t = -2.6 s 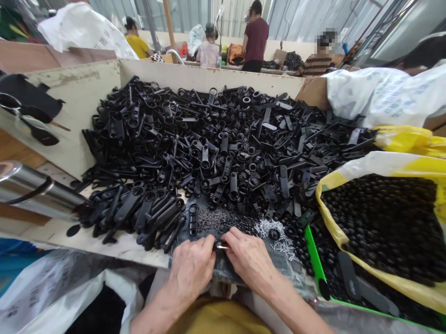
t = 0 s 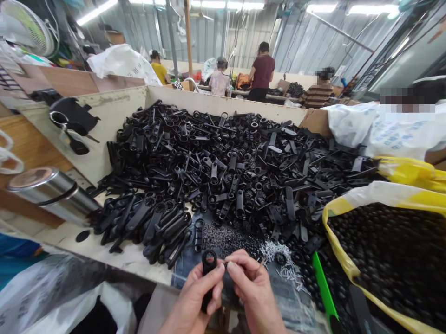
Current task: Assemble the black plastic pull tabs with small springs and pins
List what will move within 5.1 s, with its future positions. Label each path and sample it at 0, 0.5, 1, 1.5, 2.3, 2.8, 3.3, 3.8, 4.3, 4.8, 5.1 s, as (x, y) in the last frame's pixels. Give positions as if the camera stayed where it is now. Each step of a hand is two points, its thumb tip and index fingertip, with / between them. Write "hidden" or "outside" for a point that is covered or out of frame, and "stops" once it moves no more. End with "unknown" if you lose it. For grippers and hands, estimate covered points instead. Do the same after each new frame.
black plastic pull tab: (208, 276) (208, 279) (213, 287) (215, 285) (214, 282) (218, 287) (219, 282) (209, 277) stops
small silver pin: (224, 263) (225, 266) (227, 275) (231, 275) (232, 277) (223, 274) hidden hidden hidden hidden hidden
left hand: (222, 263)/(221, 271) (224, 267)/(216, 282) (225, 277)/(225, 283) (231, 275)/(228, 282) (232, 276)/(229, 283) (229, 301)/(227, 275) (223, 292)/(216, 270) (213, 279)/(216, 272) (211, 281)/(214, 270) (214, 279)/(218, 276) (214, 277)/(218, 282)
right hand: (228, 263)/(224, 267) (234, 273)/(226, 268) (236, 281)/(228, 277) (236, 272)/(231, 277) (238, 281)/(232, 278) (231, 280)/(225, 279) (231, 287)/(223, 284) (229, 304)/(222, 270) (234, 294)/(217, 285) (232, 297)/(218, 298) (238, 304)/(219, 292)

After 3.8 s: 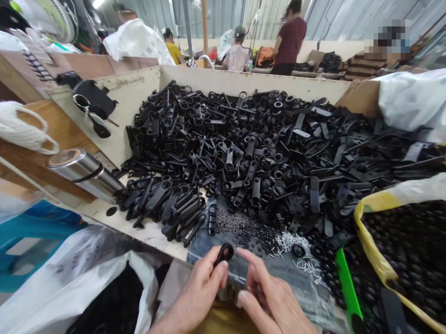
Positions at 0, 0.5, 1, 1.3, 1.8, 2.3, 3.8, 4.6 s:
black plastic pull tab: (222, 258) (222, 259) (223, 258) (223, 258) (220, 257) hidden (225, 239) (232, 240)
left hand: (226, 260)/(229, 253) (224, 261)/(227, 252) (227, 260)/(231, 258) (227, 259)/(230, 263) (225, 261)/(224, 249) unknown
right hand: (242, 285)/(236, 253) (246, 276)/(230, 266) (244, 279)/(230, 277) (249, 285)/(231, 272) (236, 280)/(232, 278) (304, 251)/(296, 248) (233, 268)/(228, 248) (241, 263)/(234, 246)

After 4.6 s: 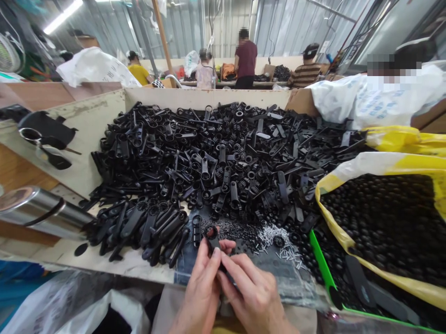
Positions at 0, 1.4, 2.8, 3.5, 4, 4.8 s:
black plastic pull tab: (215, 249) (136, 221) (156, 216) stops
black plastic pull tab: (197, 231) (195, 230) (211, 257) (221, 265) (221, 271) (227, 289)
left hand: (219, 246)/(218, 234) (146, 216)/(146, 209) (220, 251)/(220, 241) (228, 272)/(226, 251) (226, 274)/(229, 259) (225, 298)/(235, 277)
right hand: (224, 270)/(216, 255) (200, 249)/(196, 242) (251, 222)/(245, 214) (232, 256)/(228, 258) (235, 264)/(229, 270) (234, 283)/(231, 265)

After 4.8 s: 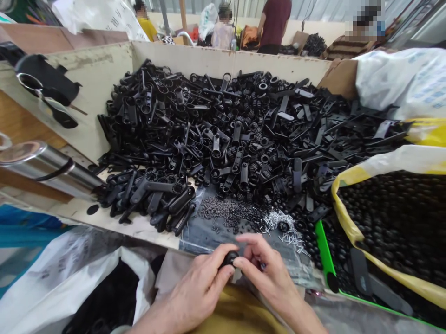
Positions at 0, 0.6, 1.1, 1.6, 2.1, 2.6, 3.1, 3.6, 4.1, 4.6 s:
black plastic pull tab: (229, 261) (219, 256) (216, 263) (208, 228) (210, 228) (204, 231) (205, 232) (208, 238) (214, 248) (217, 241)
small silver pin: hidden hidden hidden hidden hidden (231, 232) (220, 231) (221, 235) (227, 237) hidden
left hand: (227, 268)/(238, 252) (234, 266)/(232, 251) (221, 269)/(219, 249) (206, 228)/(208, 232) (208, 228)/(210, 232) (216, 228)/(215, 233) (225, 227)/(216, 238) (225, 231)/(216, 243) (228, 249)/(226, 243) (222, 253)/(210, 232)
right hand: (236, 257)/(235, 241) (233, 245)/(221, 239) (225, 261)/(218, 248) (245, 242)/(238, 244) (243, 237)/(238, 240) (233, 232)/(228, 235) (224, 232)/(220, 233) (227, 241)/(221, 241) (232, 241)/(227, 240) (225, 239)/(221, 243)

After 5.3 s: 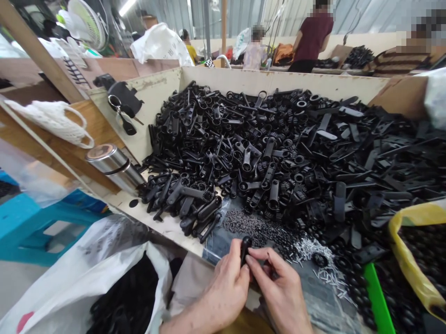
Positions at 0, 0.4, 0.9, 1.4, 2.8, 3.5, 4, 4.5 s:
flat black plastic cover piece: hidden hidden hidden hidden hidden hidden (303, 196) (341, 200)
left hand: (246, 268)/(245, 245) (244, 256)/(246, 260) (242, 256)/(239, 247) (242, 255)/(238, 249) (257, 248)/(256, 243) unknown
right hand: (249, 257)/(247, 258) (257, 269)/(242, 254) (266, 270)/(254, 265) (260, 264)/(247, 259) (320, 255)/(319, 246) (313, 187)/(307, 189) (315, 189)/(313, 192) (330, 202)/(326, 205)

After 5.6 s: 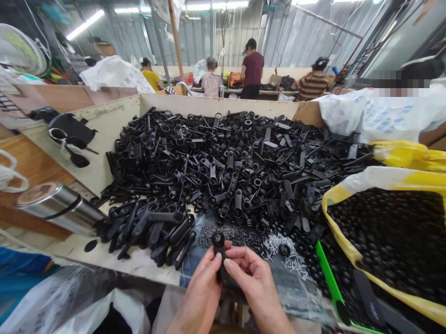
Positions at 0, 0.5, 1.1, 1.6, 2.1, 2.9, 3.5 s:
black plastic pull tab: (221, 258) (222, 257) (225, 271) (222, 270) (149, 213) (145, 209) hidden
flat black plastic cover piece: (228, 271) (229, 273) (249, 292) (245, 272) hidden hidden hidden
left hand: (218, 251)/(222, 242) (221, 254)/(226, 246) (228, 262)/(229, 257) (223, 272)/(230, 267) (158, 214)/(161, 210) (136, 208)/(141, 201) (219, 237)/(222, 240)
right hand: (225, 259)/(225, 258) (228, 259)/(226, 260) (231, 262)/(232, 256) (221, 266)/(224, 275) (217, 226)/(212, 230) (233, 179)/(236, 177) (247, 176)/(249, 165)

